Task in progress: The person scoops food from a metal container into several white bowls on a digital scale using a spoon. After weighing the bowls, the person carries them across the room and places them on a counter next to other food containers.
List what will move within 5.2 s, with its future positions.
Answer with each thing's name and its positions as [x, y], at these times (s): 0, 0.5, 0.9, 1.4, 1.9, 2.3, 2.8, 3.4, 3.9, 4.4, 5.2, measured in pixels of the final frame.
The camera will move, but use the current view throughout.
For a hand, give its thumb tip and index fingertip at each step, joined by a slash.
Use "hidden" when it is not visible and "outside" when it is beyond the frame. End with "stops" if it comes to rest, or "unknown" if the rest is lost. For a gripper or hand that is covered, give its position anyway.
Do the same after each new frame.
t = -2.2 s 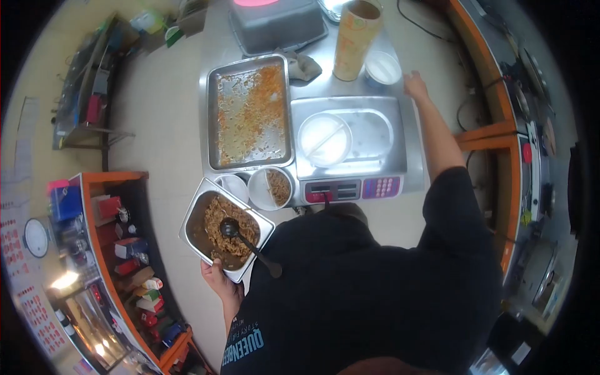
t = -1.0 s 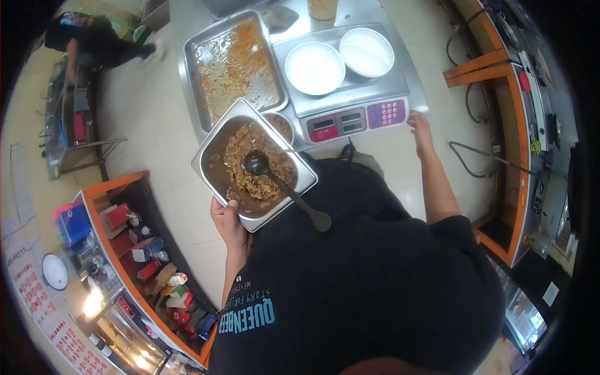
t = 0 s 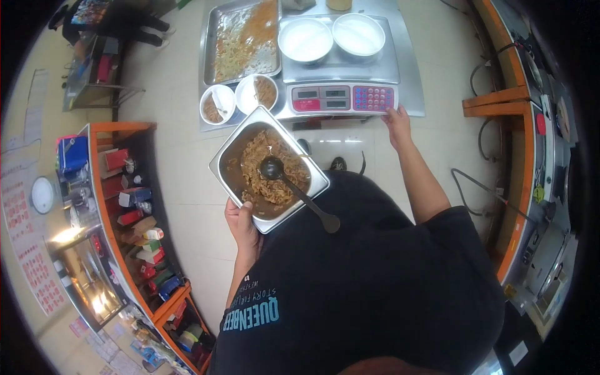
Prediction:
square metal container of meat: [268, 169] [269, 173] [261, 170] [254, 168] [270, 141] [275, 129] [249, 103] [227, 97] [231, 94] stops
black serving spoon: [299, 193] [298, 196] [290, 183] [284, 176] [281, 160] [284, 156] [238, 106] [231, 94] [240, 87] [245, 80] [238, 74]
left hand: [249, 201]/[248, 188] [249, 204]/[247, 190] [245, 203]/[242, 189] [242, 200]/[239, 189] [259, 173]/[259, 163] [261, 157]/[263, 148] [232, 127]/[236, 120] [215, 118]/[219, 114] [216, 116]/[221, 111] [217, 115]/[220, 107] [220, 116]/[222, 111]
right hand: [388, 108]/[389, 102] [386, 105]/[387, 99] [384, 105]/[385, 99] [387, 107]/[392, 103] [319, 171]/[307, 165] [304, 163]/[292, 157] [252, 103]/[245, 102] [234, 83]/[237, 85] [248, 74]/[249, 75] [252, 69]/[251, 71] [247, 62]/[247, 63]

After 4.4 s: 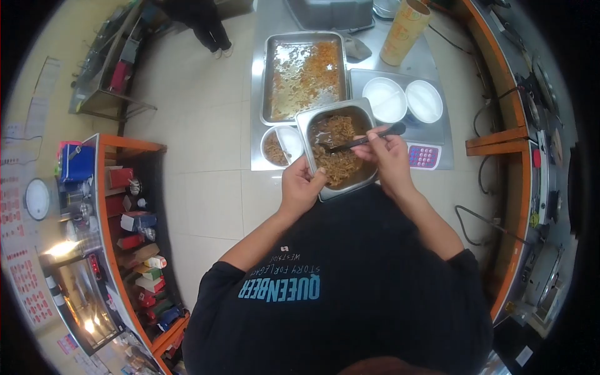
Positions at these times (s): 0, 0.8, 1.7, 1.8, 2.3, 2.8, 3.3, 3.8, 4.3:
square metal container of meat: [339, 149] [343, 150] [353, 143] [355, 139] [334, 136] [326, 139] stops
black serving spoon: [361, 141] [363, 136] [397, 130] [404, 125] [422, 112] [409, 125] [424, 100] [400, 91] [414, 105]
left hand: [323, 169]/[325, 161] [325, 171]/[326, 166] [327, 159]/[331, 148] [329, 155]/[333, 146] [310, 152]/[312, 143] [302, 157]/[304, 149] stops
right hand: [372, 133]/[367, 133] [377, 128]/[373, 128] [424, 130]/[419, 128] [431, 128]/[425, 126] [440, 118]/[437, 115] [423, 131]/[418, 126] [432, 105]/[426, 100] [408, 93]/[405, 92] [429, 107]/[423, 101]

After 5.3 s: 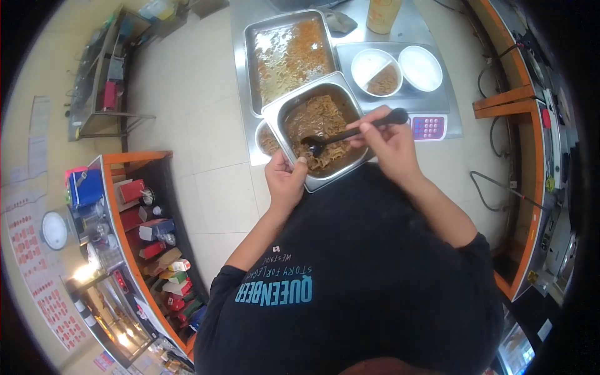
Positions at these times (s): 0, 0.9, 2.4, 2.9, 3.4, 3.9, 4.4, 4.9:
square metal container of meat: [318, 131] [320, 133] [320, 127] [333, 125] [313, 128] [310, 129] [318, 127] [339, 130]
black serving spoon: [352, 132] [354, 139] [426, 82] [357, 129] [329, 146] [326, 145] [338, 146] [343, 131]
left hand: [303, 157]/[303, 152] [304, 157]/[304, 149] [296, 149]/[299, 142] [313, 146]/[314, 135] [290, 151]/[290, 139] [287, 153]/[286, 140] [294, 152]/[294, 141] [322, 153]/[325, 142]
right hand: [364, 125]/[360, 122] [368, 128]/[366, 128] [438, 91]/[437, 87] [379, 140]/[376, 139] [456, 125]/[463, 116] [441, 132]/[441, 126] [442, 136]/[451, 121] [363, 142]/[361, 134]

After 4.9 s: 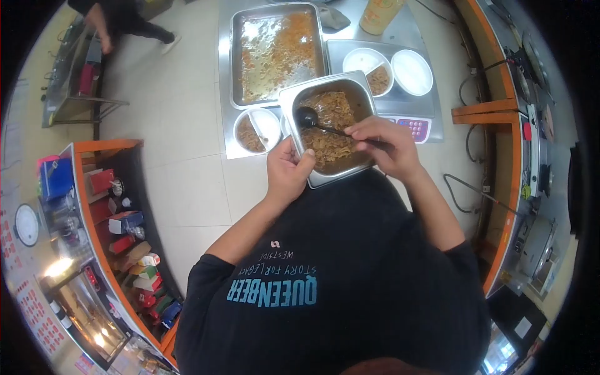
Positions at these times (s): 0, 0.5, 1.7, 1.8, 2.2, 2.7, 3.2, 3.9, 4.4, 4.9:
square metal container of meat: [330, 128] [329, 128] [377, 84] [377, 84] [351, 101] [354, 120] [368, 134] [367, 137] [361, 139] [338, 139]
black serving spoon: [337, 130] [354, 139] [436, 86] [444, 78] [434, 69] [423, 74] [419, 72] [414, 67] [426, 74] [440, 67]
left hand: [311, 151]/[315, 139] [311, 148]/[314, 138] [378, 91]/[382, 84] [384, 88]/[387, 82] [385, 108]/[381, 92] [394, 135]/[388, 120] [402, 154]/[400, 143] [403, 160]/[402, 150] [396, 161]/[395, 151] [359, 162]/[360, 154]
right hand: [358, 143]/[357, 135] [372, 121]/[368, 124] [477, 94]/[470, 93] [487, 91]/[481, 89] [474, 71]/[470, 71] [463, 76]/[463, 74] [461, 72]/[460, 69] [458, 67]/[456, 65] [465, 69]/[464, 68] [493, 72]/[487, 69]

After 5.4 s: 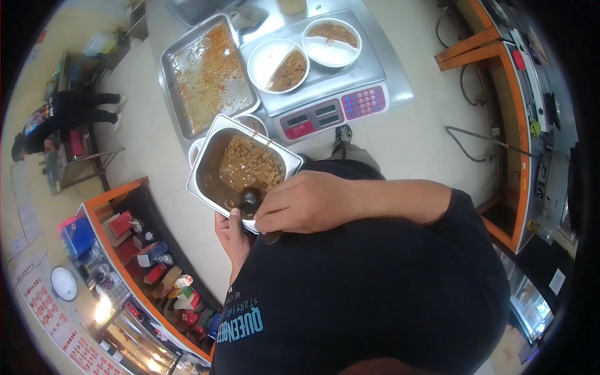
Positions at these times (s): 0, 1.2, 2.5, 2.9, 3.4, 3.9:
square metal container of meat: [244, 172] [292, 133] outside outside outside hidden
black serving spoon: [253, 206] [317, 157] outside outside hidden hidden
white divided bowl: [278, 67] [278, 67] [278, 67] [276, 69] [285, 139] [309, 325]
white divided bowl with blue sides: [332, 43] [332, 43] [332, 43] [334, 41] [330, 54] [289, 283]
left hand: [234, 209]/[233, 198] [275, 177]/[271, 159] [293, 85]/[289, 85] [288, 88]/[281, 84] [297, 161]/[290, 152] [322, 325]/[308, 322]
right hand: [278, 224]/[269, 225] [356, 104]/[330, 82] outside [340, 24]/[334, 30] [338, 29]/[326, 30] [283, 255]/[278, 257]

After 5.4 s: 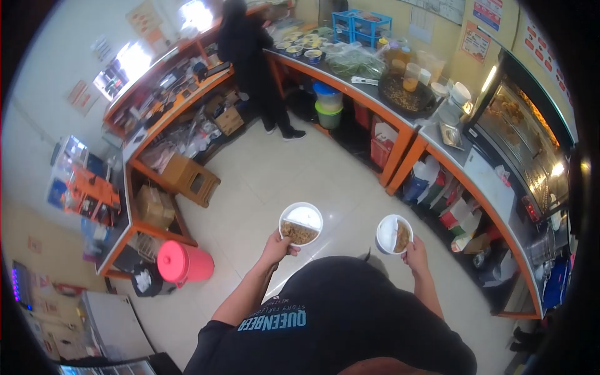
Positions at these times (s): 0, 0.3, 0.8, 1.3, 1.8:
white divided bowl: [301, 224] [306, 138] [304, 78] [318, 61] [323, 60]
white divided bowl with blue sides: [394, 234] [385, 165] [351, 54] [350, 36] [350, 39]
left hand: [289, 240]/[293, 230] [296, 154]/[300, 149] [299, 89]/[301, 87] [314, 68]/[315, 68] [317, 68]/[316, 67]
right hand: [410, 244]/[405, 239] [399, 170]/[394, 168] [360, 53]/[357, 54] [356, 35]/[354, 37] [355, 38]/[353, 39]

